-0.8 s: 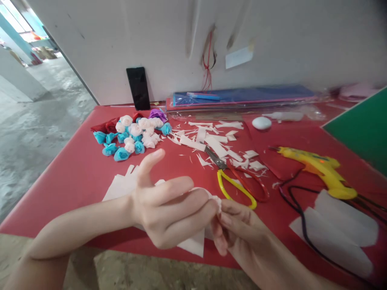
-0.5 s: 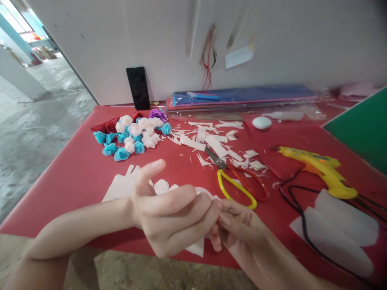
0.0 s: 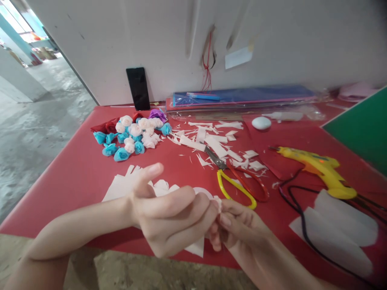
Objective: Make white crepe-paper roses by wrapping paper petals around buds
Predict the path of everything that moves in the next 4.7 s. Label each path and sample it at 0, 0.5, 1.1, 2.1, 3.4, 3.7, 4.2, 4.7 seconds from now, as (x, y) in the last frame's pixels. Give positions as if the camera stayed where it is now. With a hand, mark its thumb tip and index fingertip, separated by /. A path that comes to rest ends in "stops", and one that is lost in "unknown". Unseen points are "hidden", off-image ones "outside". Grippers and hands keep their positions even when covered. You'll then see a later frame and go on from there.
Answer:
white crepe-paper rose bud: (218, 205) (218, 205) (221, 207) (222, 209) (238, 231) (240, 252) (230, 260) (223, 245)
left hand: (201, 212)/(208, 216) (203, 210)/(193, 206) (210, 219)/(210, 211) (215, 211)/(213, 211) (225, 219)/(223, 239) (232, 245)/(228, 249) (233, 250)/(214, 256) (230, 232)/(220, 240)
right hand: (214, 208)/(216, 221) (212, 211)/(213, 224) (214, 212)/(220, 232) (214, 215)/(219, 236) (226, 234)/(227, 243) (232, 249)/(225, 249) (231, 252)/(227, 256) (225, 243)/(224, 249)

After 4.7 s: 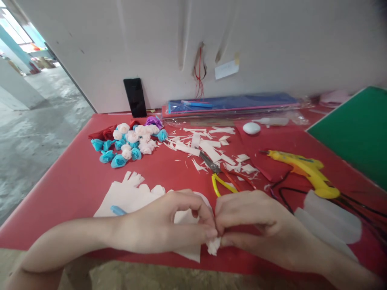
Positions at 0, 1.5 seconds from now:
right hand: (215, 243)/(216, 249) (209, 239)/(210, 242)

